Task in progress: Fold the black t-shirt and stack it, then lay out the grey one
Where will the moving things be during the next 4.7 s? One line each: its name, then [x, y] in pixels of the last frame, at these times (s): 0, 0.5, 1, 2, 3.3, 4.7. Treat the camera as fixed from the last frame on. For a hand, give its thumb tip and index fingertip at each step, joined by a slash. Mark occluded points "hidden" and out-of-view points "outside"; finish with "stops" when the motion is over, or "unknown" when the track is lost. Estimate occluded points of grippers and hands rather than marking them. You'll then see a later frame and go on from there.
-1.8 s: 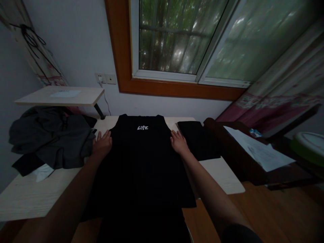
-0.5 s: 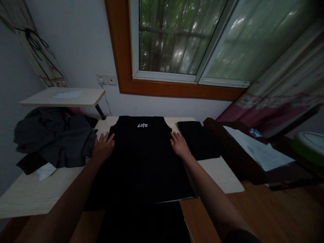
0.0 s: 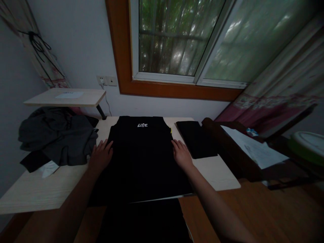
black printed t-shirt: [142, 158] [142, 158] [141, 158] [129, 158] [126, 158] [147, 159]
left hand: [111, 150]/[112, 142] [111, 149]/[111, 142] [111, 149]/[111, 143] [111, 149]/[112, 143] [111, 148]/[113, 151] [148, 181]/[153, 179]
right hand: [175, 149]/[172, 141] [177, 153]/[175, 145] [174, 157]/[173, 146] [142, 140]/[139, 138] [150, 142]/[149, 137] [149, 146]/[153, 152]

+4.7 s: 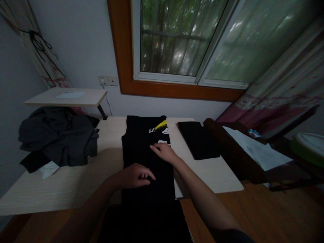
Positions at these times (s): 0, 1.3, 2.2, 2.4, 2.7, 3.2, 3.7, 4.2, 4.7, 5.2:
black printed t-shirt: [148, 160] [148, 160] [143, 161] [143, 160] [142, 160] [141, 162] [140, 172] stops
left hand: [150, 183]/[154, 180] [161, 120]/[162, 121] [128, 135]/[125, 129] [127, 136]/[123, 129] [127, 139]/[123, 131] [127, 139]/[125, 130] [129, 149]/[129, 145] [132, 144]/[130, 144] [133, 144]/[132, 143] [130, 142]/[126, 136]
right hand: [151, 147]/[155, 153] [164, 162]/[155, 157] [143, 161]/[141, 156] [153, 153]/[155, 144] [154, 156]/[153, 150] [160, 160]/[155, 157] [162, 184]/[156, 182] [154, 135]/[151, 134] [145, 128]/[142, 128] [148, 123]/[144, 122]

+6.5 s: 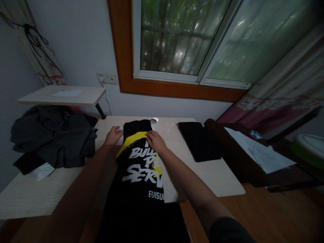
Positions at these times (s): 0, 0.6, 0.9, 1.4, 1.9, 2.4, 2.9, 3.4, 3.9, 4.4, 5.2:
black printed t-shirt: [138, 174] [138, 174] [139, 174] [139, 174] [138, 173] [137, 174] [137, 173] [135, 164] [136, 164] [135, 164] [141, 153]
left hand: [124, 132]/[121, 128] [134, 123]/[135, 121] [146, 132]/[150, 128] [143, 126]/[143, 120] [132, 123]/[130, 121] unknown
right hand: [148, 138]/[145, 135] [150, 137]/[147, 133] [153, 133]/[152, 123] [154, 127]/[149, 123] [148, 124]/[146, 117] [149, 139]/[147, 135] [156, 146]/[152, 140] [152, 136]/[150, 130] [153, 148]/[151, 141] [155, 151]/[152, 143] [155, 135]/[153, 129]

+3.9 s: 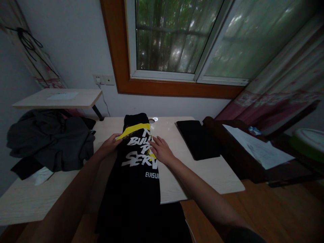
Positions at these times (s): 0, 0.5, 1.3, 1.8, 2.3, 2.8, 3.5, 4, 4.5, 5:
black printed t-shirt: [135, 165] [134, 165] [140, 153] [140, 154] [138, 150] [138, 145] [138, 148] stops
left hand: [122, 139]/[121, 135] [121, 142]/[121, 135] [121, 134]/[119, 130] [126, 150]/[128, 144] [124, 145]/[128, 139] [123, 141]/[121, 132] [122, 152]/[119, 140] [122, 159]/[118, 143] [121, 159]/[117, 144] [121, 163]/[120, 154]
right hand: [151, 148]/[149, 141] [153, 151]/[151, 143] [153, 135]/[152, 129] [154, 145]/[153, 139] [155, 143]/[153, 136] [154, 139]/[153, 132] [139, 178]/[138, 167] [143, 178]/[142, 169] [132, 177]/[134, 166] [158, 170]/[153, 167]

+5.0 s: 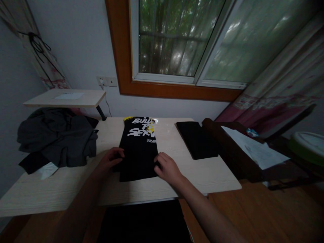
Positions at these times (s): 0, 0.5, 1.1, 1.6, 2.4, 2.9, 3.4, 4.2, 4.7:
black printed t-shirt: [139, 146] [142, 148] [142, 149] [143, 149] [144, 161] [143, 162] [143, 161] [143, 162] [145, 169]
left hand: [123, 159]/[122, 151] [128, 170]/[130, 168] [127, 168]/[131, 166] [129, 152]/[128, 142] [124, 171]/[125, 173] [133, 146]/[134, 139] [135, 148]/[134, 140] [127, 147]/[126, 136] [128, 167]/[132, 151]
right hand: [158, 167]/[154, 164] [167, 173]/[162, 172] [169, 168]/[167, 171] [158, 154]/[157, 145] [165, 173]/[163, 173] [145, 154]/[143, 145] [154, 153]/[155, 144] [158, 151]/[155, 147] [165, 175]/[165, 171]

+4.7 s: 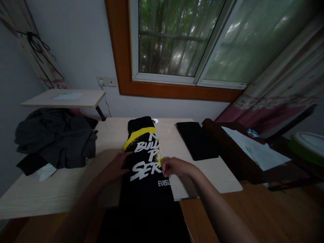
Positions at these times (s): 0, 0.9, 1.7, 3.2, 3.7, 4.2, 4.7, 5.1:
black printed t-shirt: [145, 170] [145, 170] [144, 176] [146, 176] [145, 178] [140, 183] stops
left hand: [128, 168]/[131, 152] [128, 146]/[128, 138] [132, 143]/[133, 135] [139, 143]/[138, 135] [138, 143]/[138, 135] [135, 147]/[138, 138] [136, 141]/[138, 133] [130, 139]/[131, 132]
right hand: [165, 176]/[165, 172] [160, 149]/[157, 146] [155, 140]/[153, 138] [154, 142]/[154, 135] [156, 147]/[155, 142] [156, 150]/[154, 141] [141, 141]/[142, 133] [149, 139]/[151, 132]

